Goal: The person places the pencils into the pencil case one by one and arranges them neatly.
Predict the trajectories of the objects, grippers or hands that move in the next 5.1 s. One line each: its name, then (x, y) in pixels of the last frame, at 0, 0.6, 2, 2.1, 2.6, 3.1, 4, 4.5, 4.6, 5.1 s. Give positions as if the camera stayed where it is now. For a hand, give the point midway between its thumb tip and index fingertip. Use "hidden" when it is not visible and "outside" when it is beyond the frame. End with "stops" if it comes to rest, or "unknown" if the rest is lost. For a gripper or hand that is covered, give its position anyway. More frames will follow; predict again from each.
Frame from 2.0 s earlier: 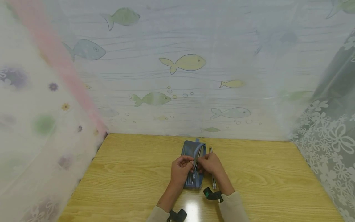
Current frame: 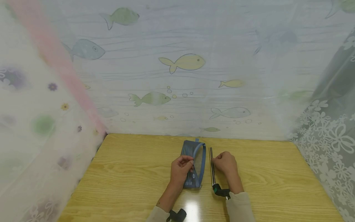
dark pencil with white end: (213, 168) (215, 168) (211, 168) (210, 168) (207, 167) (202, 166) (201, 163) (199, 162) stops
right hand: (213, 163) (214, 163) (210, 162) (209, 163) (207, 162) (202, 160) (200, 157) stops

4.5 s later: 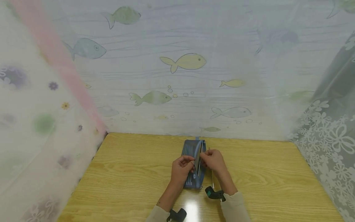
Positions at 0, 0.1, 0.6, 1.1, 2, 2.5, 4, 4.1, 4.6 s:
right hand: (199, 157) (199, 158) (199, 159) (199, 161) (198, 161) (204, 158) (211, 165) stops

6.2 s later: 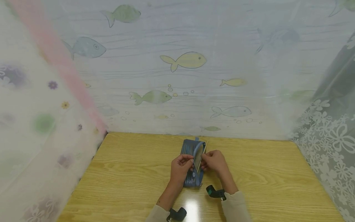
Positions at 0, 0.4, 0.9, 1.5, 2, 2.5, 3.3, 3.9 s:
left hand: (192, 159) (192, 159) (192, 159) (192, 159) (193, 160) (194, 160) (198, 161) (201, 162)
right hand: (200, 158) (198, 160) (196, 162) (196, 163) (197, 162) (202, 158) (211, 161) (215, 162)

